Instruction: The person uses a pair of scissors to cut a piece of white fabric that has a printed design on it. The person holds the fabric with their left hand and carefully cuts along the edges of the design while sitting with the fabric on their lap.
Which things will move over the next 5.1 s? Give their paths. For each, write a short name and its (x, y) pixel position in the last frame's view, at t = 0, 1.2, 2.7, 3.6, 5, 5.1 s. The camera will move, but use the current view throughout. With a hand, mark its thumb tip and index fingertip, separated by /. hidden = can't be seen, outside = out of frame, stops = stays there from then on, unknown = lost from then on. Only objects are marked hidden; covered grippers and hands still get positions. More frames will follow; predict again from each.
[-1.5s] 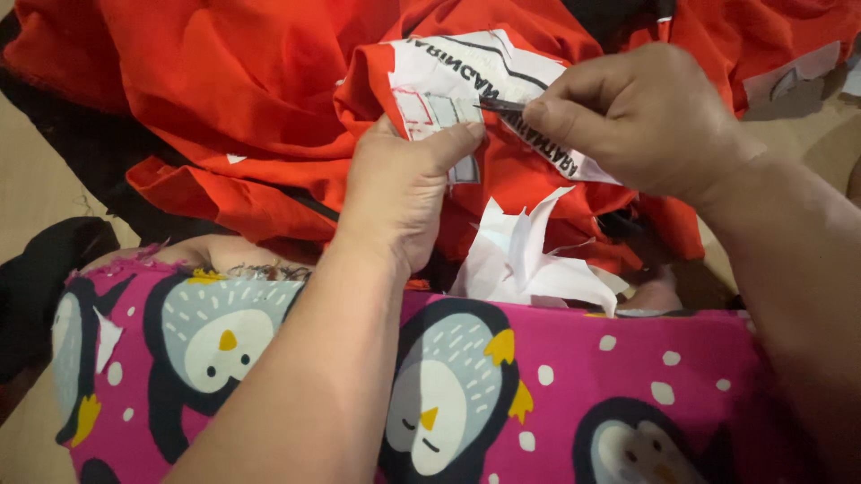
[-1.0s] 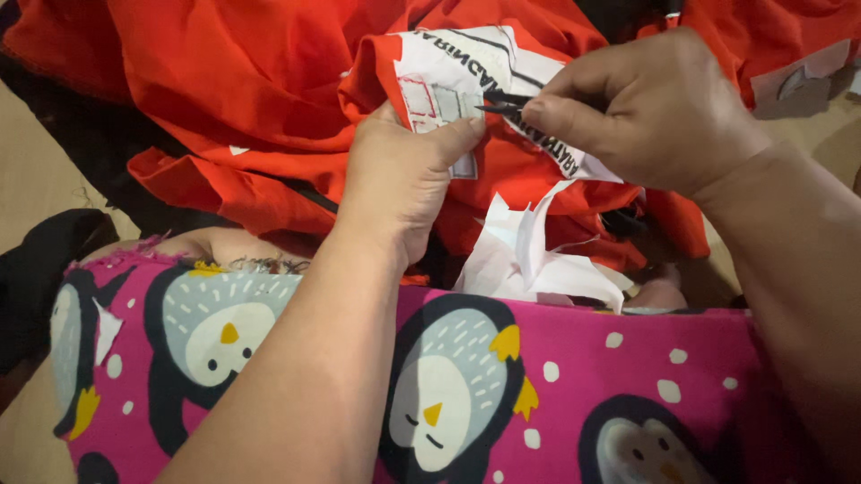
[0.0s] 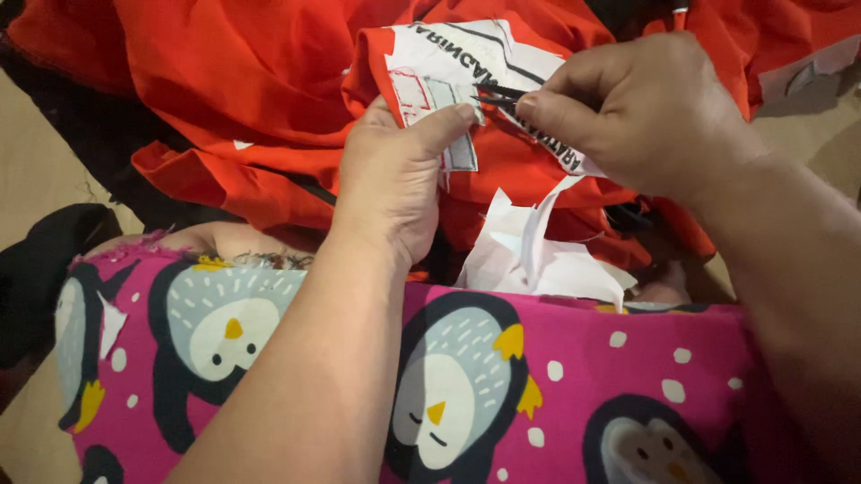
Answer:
black thread snip scissors: (514, 98) (499, 94) (479, 87) (469, 75) (488, 99) (487, 96)
red garment with white printed fabric patch: (460, 81) (452, 81) (445, 71) stops
left hand: (474, 111)/(452, 75) (468, 112)/(455, 82) (442, 85)/(450, 67) (431, 89)/(347, 10) (422, 120)/(421, 53) (420, 108)/(420, 65)
right hand: (527, 102)/(535, 116) (507, 97)/(521, 115) (485, 92)/(507, 105) (476, 77)/(504, 91) (484, 111)/(510, 90) (479, 114)/(508, 92)

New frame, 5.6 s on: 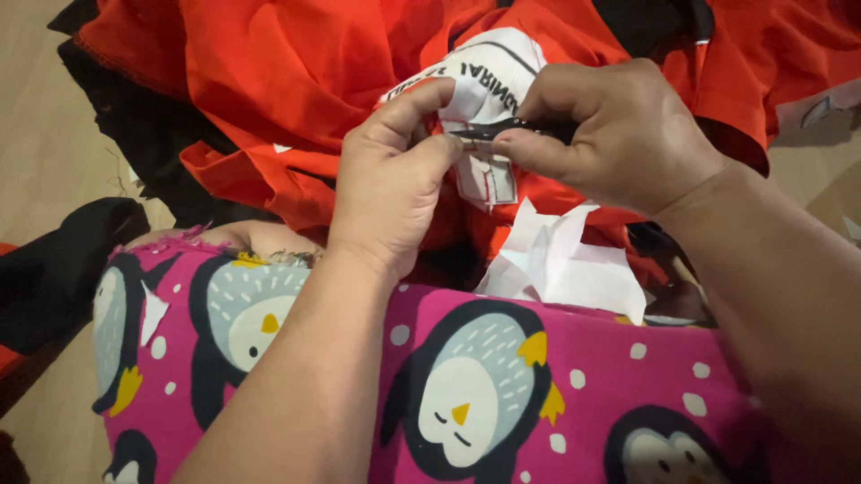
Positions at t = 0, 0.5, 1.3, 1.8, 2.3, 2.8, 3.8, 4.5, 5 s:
black thread snip scissors: (506, 129) (507, 127) (495, 106) (496, 106) (498, 103) (574, 145) (624, 101) (625, 95) (687, 90)
red garment with white printed fabric patch: (479, 97) (480, 102) (478, 87) (483, 86) (487, 87) (512, 110) (528, 88) (526, 78) (544, 57)
left hand: (455, 141)/(459, 87) (470, 143)/(466, 115) (471, 138)/(492, 103) (476, 141)/(488, 93) (473, 145)/(481, 88) (483, 104)/(478, 124) (492, 55)/(487, 55) (508, 52)/(495, 77) (628, 41)/(598, 89)
right hand: (502, 142)/(532, 130) (509, 141)/(536, 137) (504, 115)/(532, 115) (502, 119)/(537, 116) (501, 113)/(528, 128) (564, 160)/(580, 159) (589, 110)/(589, 126) (578, 132)/(581, 120) (635, 91)/(660, 86)

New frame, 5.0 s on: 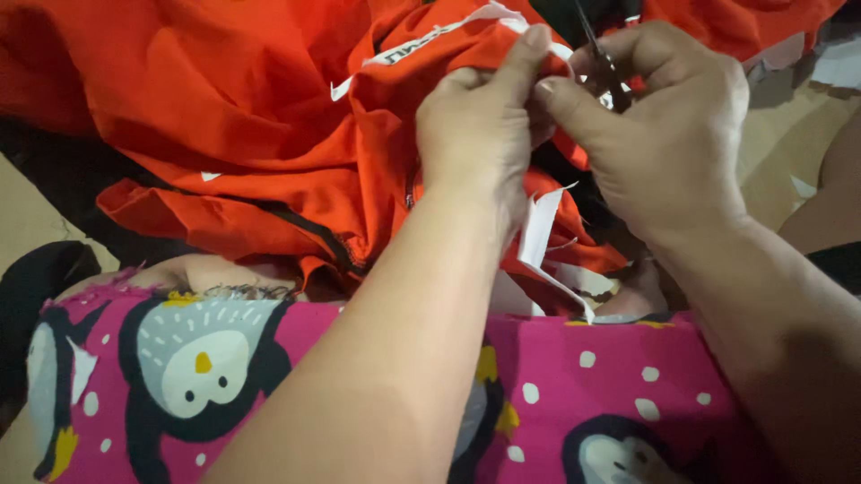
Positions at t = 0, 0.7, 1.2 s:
black thread snip scissors: (604, 70) (618, 72) (627, 97)
red garment with white printed fabric patch: (457, 54) (478, 66) (493, 41)
left hand: (535, 28)/(517, 80) (566, 98)/(559, 114) (583, 53)/(584, 81)
right hand: (555, 77)/(577, 70) (584, 90)/(607, 109) (615, 116)/(616, 85)

